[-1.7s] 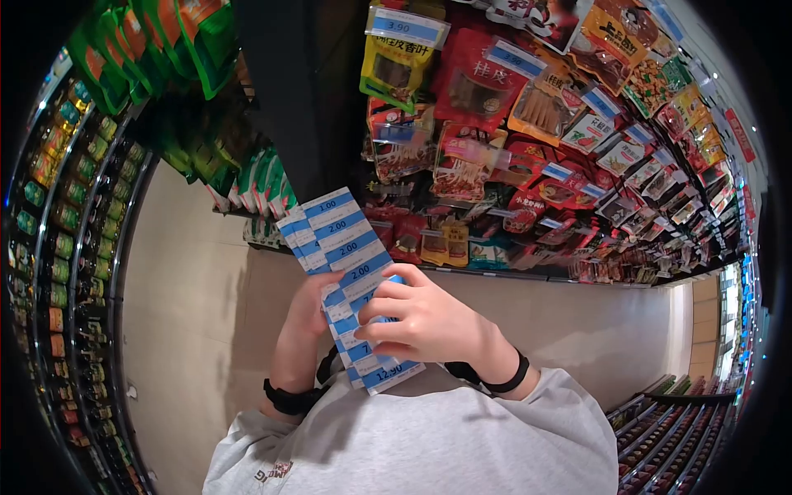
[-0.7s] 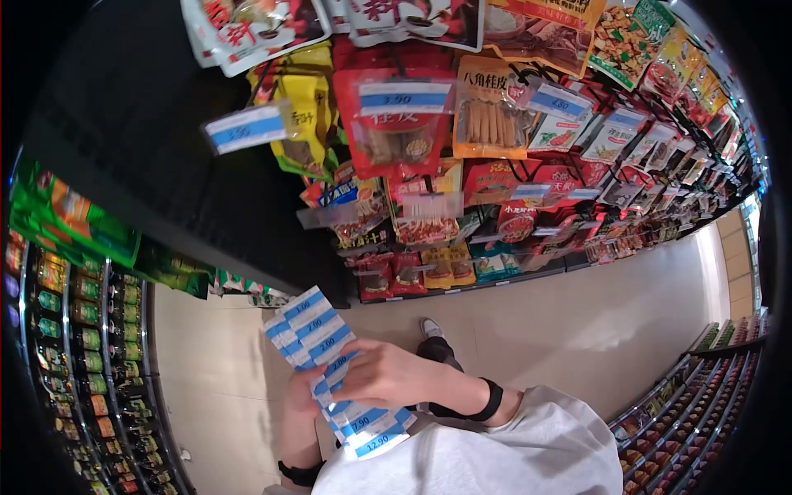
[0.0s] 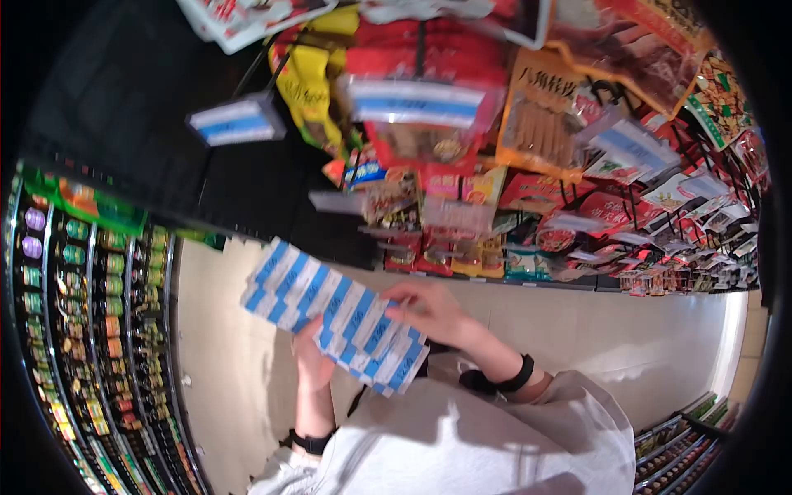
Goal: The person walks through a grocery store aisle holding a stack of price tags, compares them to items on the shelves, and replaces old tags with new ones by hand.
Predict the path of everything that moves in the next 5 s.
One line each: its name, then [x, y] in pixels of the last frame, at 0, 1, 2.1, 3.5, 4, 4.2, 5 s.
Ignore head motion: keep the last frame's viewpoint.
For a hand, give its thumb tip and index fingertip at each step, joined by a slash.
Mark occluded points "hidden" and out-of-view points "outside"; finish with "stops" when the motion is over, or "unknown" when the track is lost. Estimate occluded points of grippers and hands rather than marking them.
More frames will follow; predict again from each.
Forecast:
stack of blue and white price tag strips: [334, 322] [261, 359] [262, 357] [286, 351] [277, 347] [271, 343] [256, 335]
blue and white 7.90 price tag: hidden [325, 386] [323, 383] [330, 380] [334, 366] [321, 366] [334, 318]
blue and white 7.90 price tag: hidden [293, 378] [295, 377] [319, 364] [314, 351] [309, 348] hidden
strip of price tags starting with 1.00: [337, 306] [258, 351] [259, 353] [272, 351] [264, 343] [258, 338] [244, 337]
left hand: [318, 314]/[320, 294] [244, 343]/[252, 326] [246, 344]/[252, 330] [265, 337]/[273, 323] [260, 338]/[270, 325] [254, 337]/[261, 323] [234, 336]/[239, 320]
right hand: [390, 316]/[387, 298] [319, 356]/[319, 347] [316, 356]/[319, 356] [324, 353]/[328, 353] [332, 345]/[338, 345] [318, 351]/[324, 348] [338, 323]/[338, 330]

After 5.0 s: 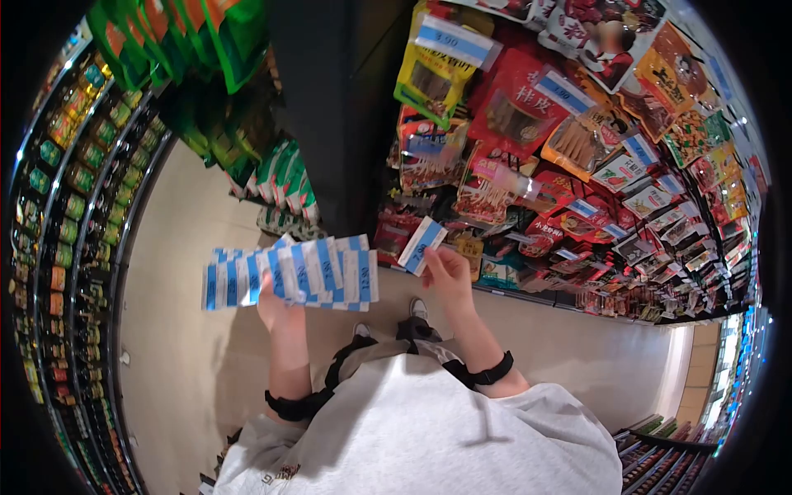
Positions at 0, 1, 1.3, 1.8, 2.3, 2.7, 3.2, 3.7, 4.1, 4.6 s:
stack of blue and white price tag strips: [292, 273] [295, 265] [297, 267] [305, 271] [315, 266] stops
blue and white 7.90 price tag: [422, 245] [452, 205] [471, 189] [484, 174] [484, 168] [479, 168] [473, 162] [451, 154] [435, 151] [435, 148]
strip of price tags starting with 1.00: [275, 275] [280, 257] [289, 262] [295, 262] [306, 258] stops
left hand: [265, 271]/[271, 255] [283, 254]/[289, 240] [282, 252]/[289, 242] [290, 251]/[296, 244] [303, 246]/[305, 239] [307, 246]/[307, 240] stops
right hand: [429, 248]/[421, 259] [445, 218]/[446, 212] [462, 198]/[464, 191] [475, 179]/[476, 175] [475, 173]/[472, 168] [471, 173]/[468, 169] [466, 170]/[464, 166] [462, 169]/[460, 168] [455, 166]/[447, 163] [444, 166]/[440, 161]

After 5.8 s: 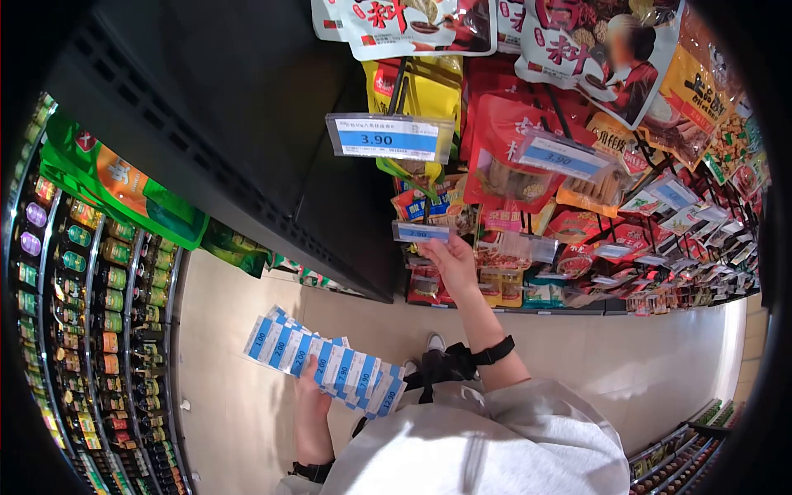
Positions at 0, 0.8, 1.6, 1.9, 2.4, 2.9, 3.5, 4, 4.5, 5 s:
stack of blue and white price tag strips: [325, 366] [324, 364] [314, 371] [321, 380] [346, 392] [375, 390] [373, 395] [348, 386] [362, 405] [367, 402]
blue and white 7.90 price tag: hidden hidden [361, 396] [367, 400] [395, 404] hidden hidden hidden hidden hidden
strip of price tags starting with 1.00: [312, 359] [311, 356] [305, 369] [312, 371] [342, 386] [366, 386] [366, 386] [351, 378] [371, 394] [377, 391]
left hand: [313, 354]/[317, 341] [312, 355]/[314, 341] [308, 365]/[310, 348] [307, 372]/[313, 357] [332, 380]/[336, 365] [368, 375]/[376, 359] [370, 381]/[376, 366] [343, 380]/[350, 366] [361, 395]/[365, 380] [366, 386]/[371, 375]
right hand: [434, 241]/[429, 232] [433, 243]/[434, 227] [371, 376]/[372, 368] [380, 378]/[382, 372] [381, 415]/[377, 378] [405, 432]/[371, 422] [380, 417]/[367, 408] [358, 416]/[355, 412] [382, 445]/[374, 442] [397, 451]/[379, 436]

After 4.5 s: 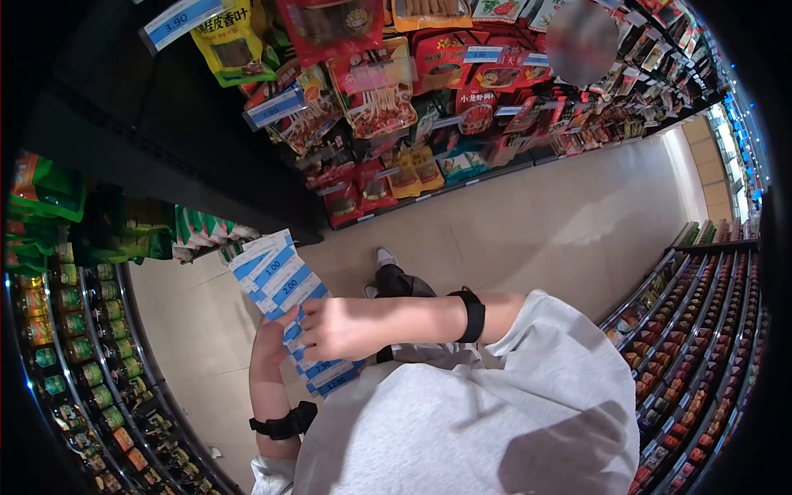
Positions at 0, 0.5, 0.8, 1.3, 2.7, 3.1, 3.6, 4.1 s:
stack of blue and white price tag strips: [295, 316] [305, 315] [307, 314] [315, 305] [297, 296] [317, 258] [347, 207] [377, 178]
blue and white 7.90 price tag: hidden hidden hidden hidden [359, 287] [364, 249] [424, 180] [451, 149]
strip of price tags starting with 1.00: [297, 297] [309, 297] [307, 295] [314, 285] [294, 289] [302, 253] [355, 192] [384, 162]
left hand: [294, 308]/[293, 293] [300, 301]/[303, 289] [296, 299]/[303, 289] [304, 290]/[307, 277] [263, 283]/[277, 268] unknown
right hand: [334, 348]/[322, 349] [364, 355]/[331, 343] [346, 341]/[327, 330] [334, 332]/[328, 318] [346, 258]/[347, 264] [356, 216]/[358, 224] [415, 152]/[412, 157] [437, 130]/[435, 137]

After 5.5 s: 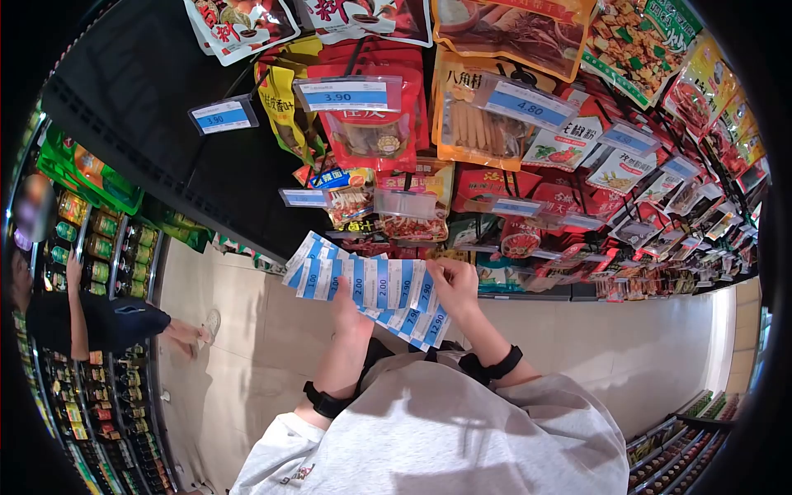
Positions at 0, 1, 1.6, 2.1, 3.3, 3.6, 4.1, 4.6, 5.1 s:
stack of blue and white price tag strips: [365, 293] [346, 277] [343, 274] [341, 268] [292, 302] [293, 300] [298, 306] [300, 304] [301, 297]
blue and white 7.90 price tag: [426, 287] [420, 278] [421, 263] [418, 260] [452, 215] [440, 212] [418, 206] [405, 204] [405, 204]
strip of price tags starting with 1.00: [369, 283] [342, 269] [339, 267] [338, 263] [279, 298] [282, 296] [290, 303] [292, 302] [293, 295]
left hand: [342, 275]/[354, 263] [323, 263]/[336, 252] [318, 263]/[327, 250] [316, 260]/[325, 244] [258, 295]/[269, 278] [262, 294]/[271, 278] [269, 301]/[276, 284] [273, 300]/[280, 285] [273, 292]/[280, 278]
right hand: [429, 266]/[433, 269] [420, 264]/[414, 266] [426, 259]/[427, 267] [427, 259]/[431, 269] [449, 219]/[450, 214] [449, 216]/[438, 212] [431, 211]/[428, 210] [428, 210]/[417, 206] [429, 214]/[417, 206]

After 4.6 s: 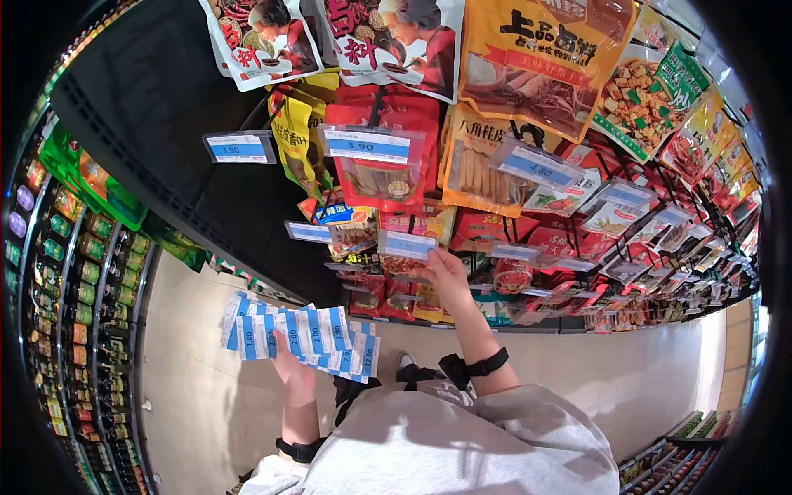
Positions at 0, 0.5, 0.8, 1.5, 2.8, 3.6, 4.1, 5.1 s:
stack of blue and white price tag strips: [301, 335] [302, 329] [320, 331] [415, 343] [317, 345] [404, 432] outside [586, 431]
strip of price tags starting with 1.00: [293, 333] [295, 327] [308, 325] [417, 323] [383, 333] [440, 434] outside [610, 436]
left hand: [274, 331]/[281, 315] [276, 323]/[282, 309] [287, 315]/[301, 300] [397, 321]/[412, 310] [319, 345]/[326, 320] [419, 431]/[428, 411] outside/[537, 483] [596, 428]/[596, 417]
right hand: [431, 253]/[421, 248] [432, 257]/[420, 248] [448, 287]/[449, 267] [444, 332]/[446, 316] [403, 359]/[408, 346] [444, 451]/[455, 440] outside [609, 447]/[613, 441]

